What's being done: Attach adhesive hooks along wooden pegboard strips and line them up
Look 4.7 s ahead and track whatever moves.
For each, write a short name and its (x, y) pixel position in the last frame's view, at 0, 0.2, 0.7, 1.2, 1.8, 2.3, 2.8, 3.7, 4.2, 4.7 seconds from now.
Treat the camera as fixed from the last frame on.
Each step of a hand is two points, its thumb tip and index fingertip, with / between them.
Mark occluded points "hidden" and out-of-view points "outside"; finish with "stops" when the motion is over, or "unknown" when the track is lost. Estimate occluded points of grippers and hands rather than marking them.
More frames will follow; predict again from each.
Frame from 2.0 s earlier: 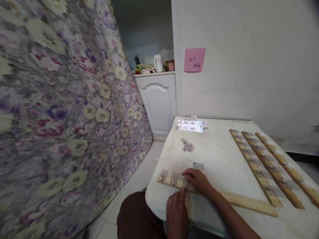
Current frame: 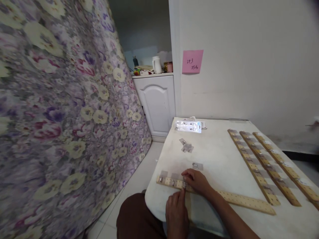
clear adhesive hook: (198, 166) (198, 166) (198, 166) (198, 166) (198, 166) (198, 166) (199, 166) (204, 185) (201, 186) (200, 187)
left hand: (180, 207)/(185, 190) (180, 207)/(185, 190) (179, 207)/(185, 190) (178, 207)/(184, 190) (178, 206)/(183, 190) (177, 205)/(182, 191) (179, 205)/(185, 193) (194, 214)/(200, 203) (195, 205)/(200, 194) (193, 207)/(199, 193)
right hand: (186, 178)/(183, 176) (185, 182)/(183, 175) (185, 183)/(182, 176) (185, 183)/(182, 176) (183, 182)/(181, 175) (202, 165)/(201, 162) (202, 168)/(201, 165) (200, 179)/(197, 180) (196, 180)/(193, 180) (197, 180)/(194, 180)

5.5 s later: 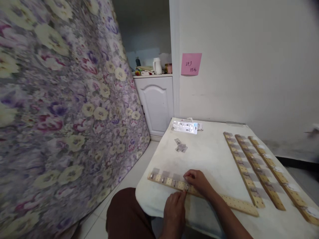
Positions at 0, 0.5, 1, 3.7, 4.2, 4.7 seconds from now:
clear adhesive hook: hidden hidden hidden hidden (205, 160) (214, 177)
right hand: (187, 178)/(185, 179) (187, 180)/(185, 179) (187, 184)/(185, 178) (191, 153)/(187, 151) (209, 161)/(210, 161) (217, 178)/(216, 175)

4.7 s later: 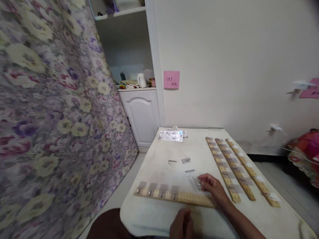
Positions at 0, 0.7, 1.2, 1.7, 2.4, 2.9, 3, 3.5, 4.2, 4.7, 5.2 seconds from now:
clear adhesive hook: (197, 183) (189, 209) (195, 219) (190, 199) (188, 195) stops
left hand: (189, 219)/(190, 215) (190, 206)/(189, 211) (201, 219)/(198, 225) (186, 213)/(187, 214) (185, 209)/(188, 207) (183, 213)/(188, 203) (183, 213)/(188, 203) (182, 215)/(188, 203) (183, 215)/(189, 203) (184, 214)/(190, 202) (182, 217)/(188, 202)
right hand: (200, 183)/(199, 181) (200, 201)/(199, 201) (197, 216)/(197, 216) (192, 194)/(192, 195) (189, 191)/(189, 191) (189, 190)/(189, 191) (190, 190)/(189, 191) (189, 190)/(190, 191) (188, 191)/(188, 189) (188, 196)/(188, 189) (187, 194)/(188, 187)

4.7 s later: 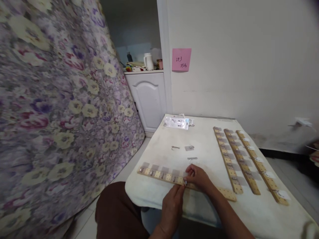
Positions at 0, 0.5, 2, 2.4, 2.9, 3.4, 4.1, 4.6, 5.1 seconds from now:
clear adhesive hook: (192, 159) (192, 159) (200, 181) stops
left hand: (180, 195)/(187, 185) (178, 196)/(186, 185) (190, 207)/(197, 204) (190, 205)/(198, 199) (189, 205)/(196, 190) stops
right hand: (186, 180)/(187, 174) (186, 178)/(187, 172) (200, 176)/(198, 180) (198, 175)/(195, 178) stops

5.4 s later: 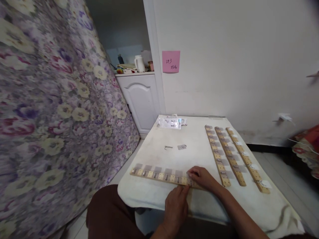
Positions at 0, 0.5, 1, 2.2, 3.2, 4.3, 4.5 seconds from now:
right hand: (191, 174)/(188, 175) (190, 177)/(188, 176) (191, 180)/(188, 172) (191, 179)/(190, 174) (189, 180)/(189, 174) (199, 165)/(195, 166) (203, 161)/(199, 161)

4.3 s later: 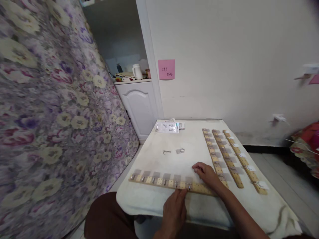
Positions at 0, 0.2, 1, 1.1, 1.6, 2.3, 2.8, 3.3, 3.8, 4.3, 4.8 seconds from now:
clear adhesive hook: (167, 152) (167, 152) (167, 147) (170, 150) (193, 169) (203, 182) stops
left hand: (181, 204)/(188, 191) (181, 201)/(187, 192) (167, 149)/(167, 149) (169, 149)/(169, 151) (192, 167)/(191, 173) (201, 207)/(206, 205) (201, 209)/(207, 205) (200, 210)/(205, 197) (200, 210)/(205, 193) stops
right hand: (196, 169)/(193, 170) (201, 165)/(197, 165) (196, 165)/(194, 166) (194, 166)/(192, 167) (195, 167)/(195, 167) (203, 177)/(201, 176) (204, 178)/(202, 178) stops

